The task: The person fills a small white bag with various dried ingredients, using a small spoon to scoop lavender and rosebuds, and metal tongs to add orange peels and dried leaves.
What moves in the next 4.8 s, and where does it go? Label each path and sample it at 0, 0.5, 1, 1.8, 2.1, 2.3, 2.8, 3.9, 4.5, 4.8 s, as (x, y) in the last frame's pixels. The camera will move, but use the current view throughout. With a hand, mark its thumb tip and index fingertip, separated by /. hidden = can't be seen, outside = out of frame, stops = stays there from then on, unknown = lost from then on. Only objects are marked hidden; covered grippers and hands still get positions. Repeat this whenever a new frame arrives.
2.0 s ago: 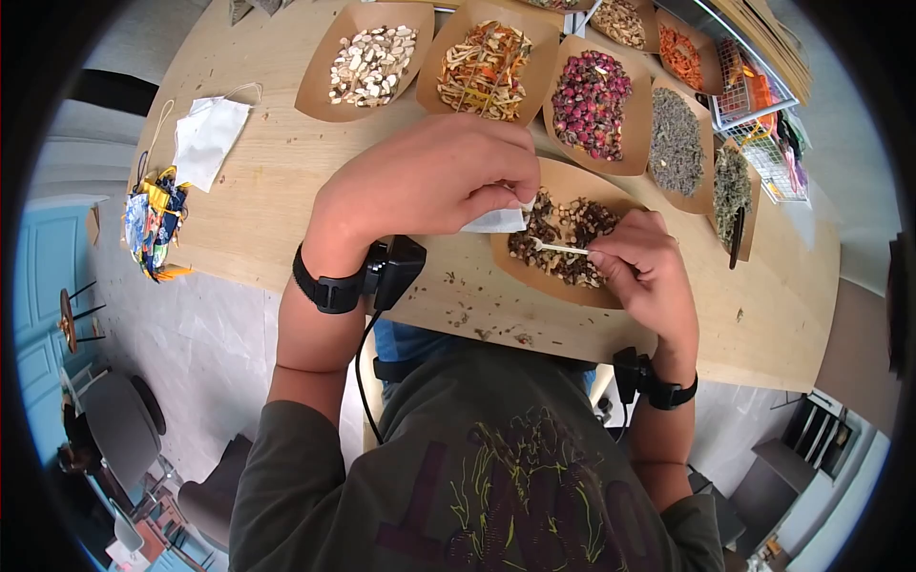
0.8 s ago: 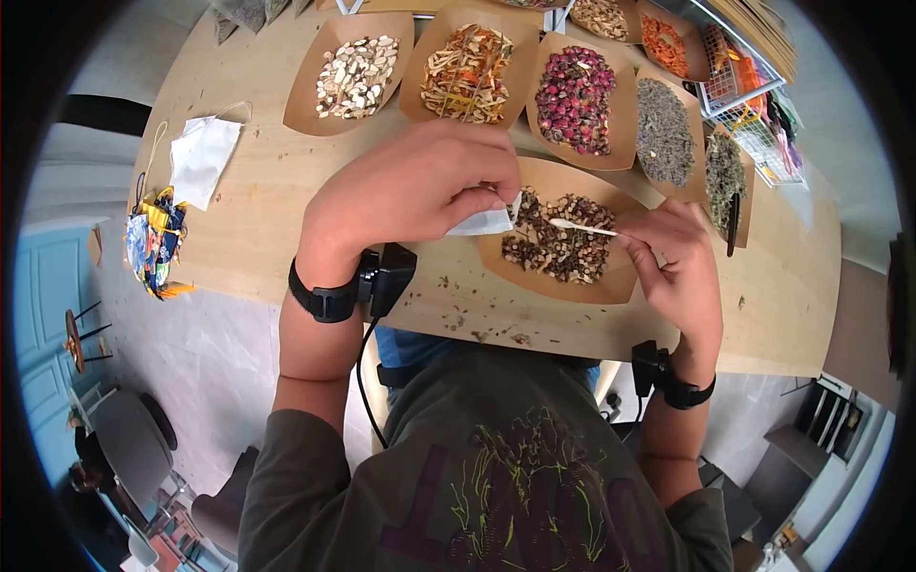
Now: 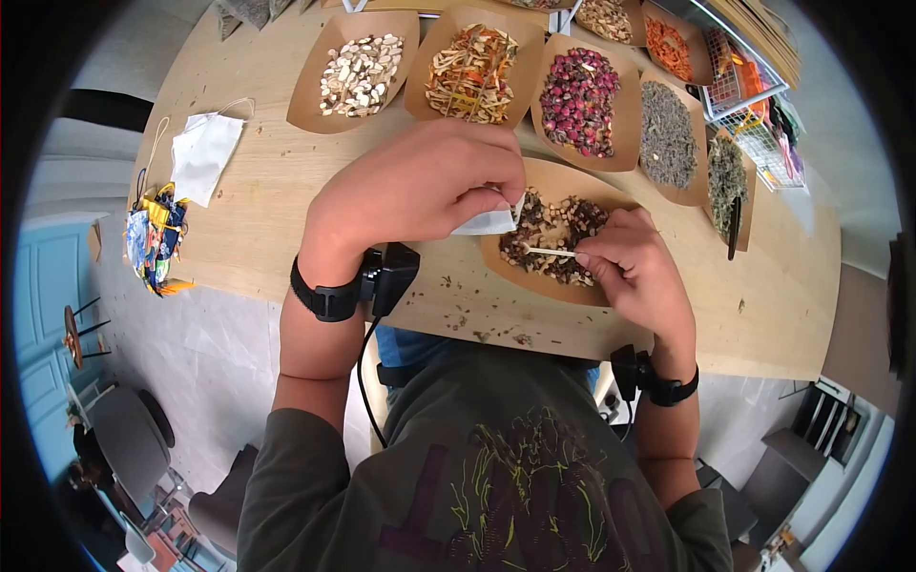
small white plastic spoon: (551, 252) (556, 213) (545, 226) (550, 257) (549, 253) (548, 248) (569, 205) (545, 245) (550, 200) (597, 241)
small white drawstring bag: (488, 222) (489, 222) (487, 221) (487, 223) (486, 222) (486, 222) (487, 221) (471, 211) (475, 215) (487, 209)
left hand: (497, 204)/(499, 191) (498, 204)/(502, 193) (497, 203)/(501, 192) (494, 203)/(499, 192) (492, 201)/(496, 192) (492, 200)/(496, 192) (492, 201)/(498, 191) (473, 196)/(475, 184) (481, 200)/(484, 190) (462, 205)/(462, 194)
right hand: (591, 263)/(585, 258) (602, 237)/(597, 228) (593, 239)/(589, 232) (593, 270)/(584, 265) (589, 262)/(581, 257) (592, 259)/(587, 254) (615, 232)/(612, 223) (580, 255)/(577, 251) (604, 230)/(600, 223) (638, 255)/(639, 250)

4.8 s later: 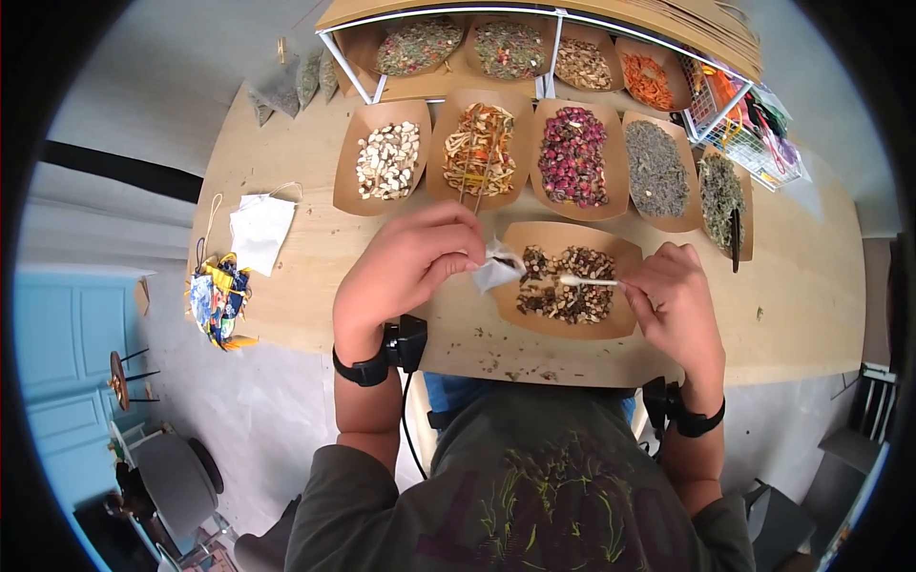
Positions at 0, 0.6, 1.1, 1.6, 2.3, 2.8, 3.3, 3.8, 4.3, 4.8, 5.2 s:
small white plastic spoon: (591, 282) (607, 270) (590, 257) (599, 263) (611, 271) (611, 271) (612, 272) (610, 275) (609, 302) (653, 315) (661, 276)
small white drawstring bag: (495, 270) (509, 258) (521, 281) (502, 268) (498, 280) (396, 274) (316, 279) (309, 280) (293, 293) stops
paper tray of dark brown herb pieces: (567, 282) (567, 282) (567, 282) (567, 282) (567, 282) (567, 282) (567, 282) (567, 282) (577, 293) (558, 308) (315, 158)
left hand: (476, 270)/(475, 261) (478, 255)/(478, 248) (504, 280)/(497, 278) (518, 299)/(519, 235) (526, 290)/(526, 273) (397, 280)/(397, 271) (331, 291)/(312, 260) (334, 277)/(314, 255) (518, 277)/(514, 236) (479, 272)/(472, 259) (270, 207)/(267, 192)
right hand: (633, 287)/(631, 283) (642, 283)/(644, 282) (606, 279)/(601, 253) (536, 283)/(538, 269) (607, 231)/(611, 222) (662, 241)/(667, 239) (652, 273)/(659, 263) (649, 288)/(655, 270) (647, 303)/(656, 285) (679, 318)/(676, 318) (672, 298)/(669, 301)

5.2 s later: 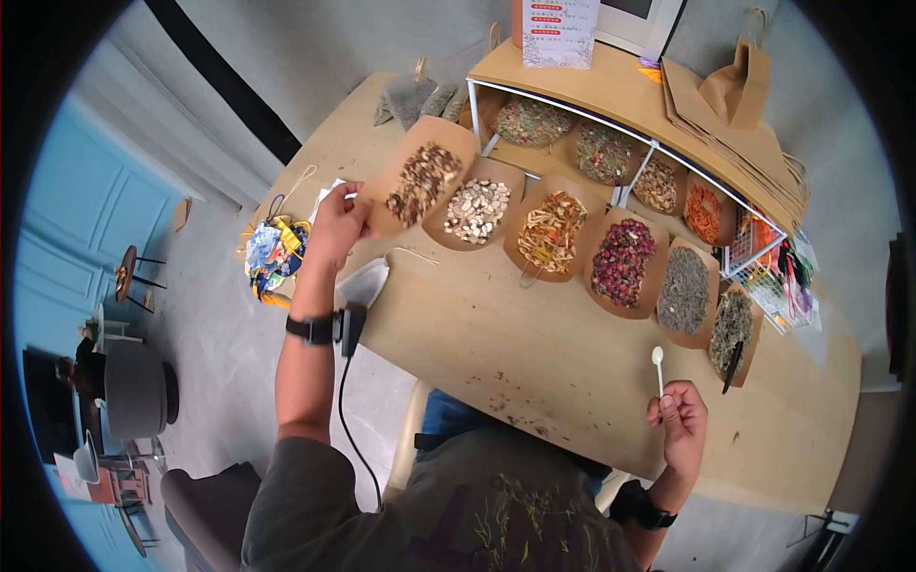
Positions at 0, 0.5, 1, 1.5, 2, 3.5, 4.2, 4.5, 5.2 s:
small white plastic spoon: (660, 372) (643, 380) (637, 381) (632, 385) (655, 380) (651, 370) (653, 373) (658, 377) hidden
paper tray of white root slices: (475, 209) (475, 209) (475, 209) (474, 207) (500, 272) (615, 363) stops
small white drawstring bag: (344, 215) (344, 215) (344, 215) (344, 215) (344, 215) (344, 215) (337, 215) (340, 212) (584, 320)
left hand: (371, 202)/(372, 189) (375, 198)/(375, 186) (402, 197)/(385, 182) (429, 218)/(426, 204) (424, 251)/(427, 234) (345, 214)/(327, 201) (325, 199)/(320, 194) (328, 200)/(321, 197) (567, 326)/(567, 308)
right hand: (663, 395)/(660, 398) (652, 402)/(649, 404) (648, 402)/(645, 405) (644, 405)/(642, 407) (667, 399)/(663, 401) (667, 393)/(676, 385) (667, 393)/(674, 383) (668, 397)/(676, 380) (608, 363)/(617, 331)

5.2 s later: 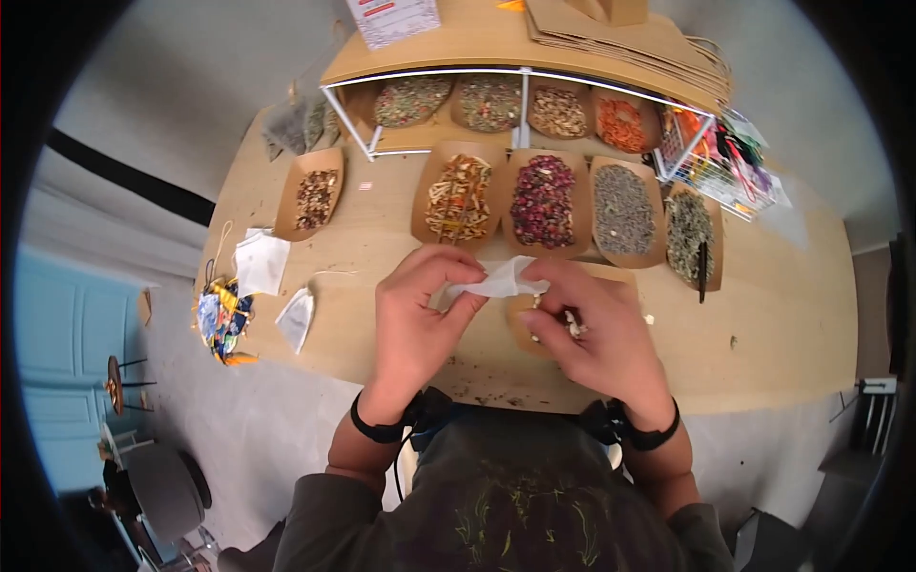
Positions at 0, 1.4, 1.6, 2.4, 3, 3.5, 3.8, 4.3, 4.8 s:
small white plastic spoon: hidden hidden (598, 298) (592, 293) (618, 298) (593, 306) (593, 305) (542, 306) (618, 313)
small white drawstring bag: (497, 282) (519, 303) (496, 296) (489, 297) (494, 306) stops
left hand: (480, 294)/(472, 276) (503, 306)/(503, 289) (478, 295)/(481, 281) (477, 290)/(480, 277) (491, 296)/(496, 284) stops
right hand: (533, 320)/(529, 283) (550, 329)/(542, 312) (607, 310)/(603, 287) (623, 316)/(622, 307) (651, 315)/(650, 310) (623, 320)/(622, 314) (622, 322)/(618, 311) (583, 321)/(581, 311) (652, 325)/(650, 319)

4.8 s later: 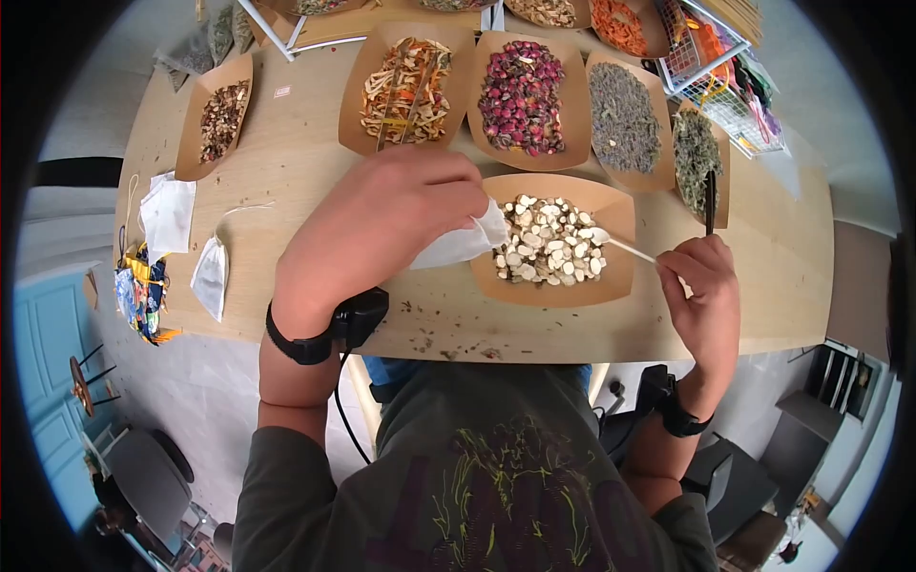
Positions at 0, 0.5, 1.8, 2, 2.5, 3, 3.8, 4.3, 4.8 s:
small white plastic spoon: (624, 246) (599, 247) (585, 232) (576, 236) (573, 236) (611, 234) (569, 236) (572, 209) (557, 228)
right hand: (666, 265)/(666, 259) (627, 264)/(625, 253) (626, 253)/(626, 244) (613, 255)/(610, 246) (605, 256)/(604, 246) (651, 255)/(649, 246) (604, 257)/(603, 246) (620, 240)/(619, 227) (597, 249)/(595, 240)

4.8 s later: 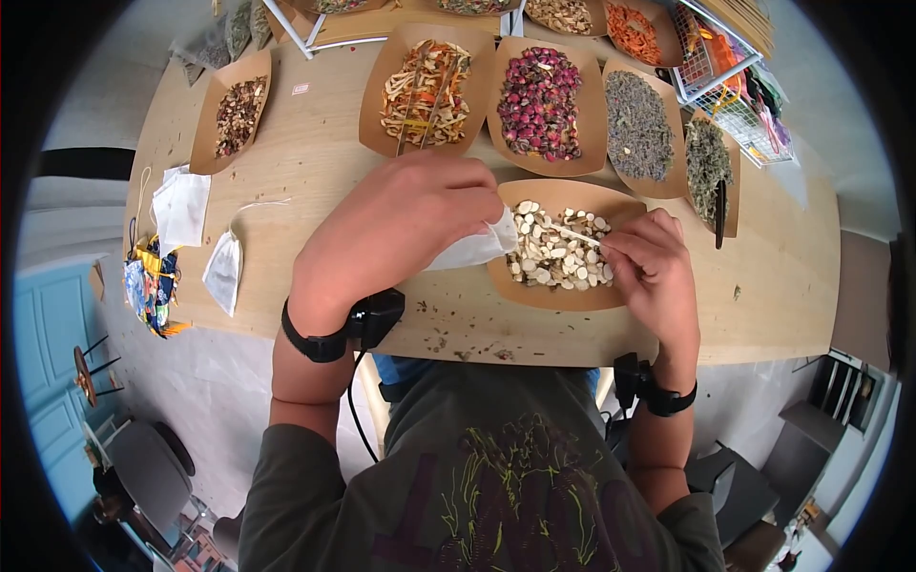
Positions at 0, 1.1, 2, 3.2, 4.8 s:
small white plastic spoon: (572, 233) (619, 243) (581, 245) (571, 252) (587, 241)
right hand: (611, 255)/(609, 245) (655, 264)/(655, 255) (616, 261)/(616, 254) (606, 267)/(602, 257) (631, 257)/(628, 247)

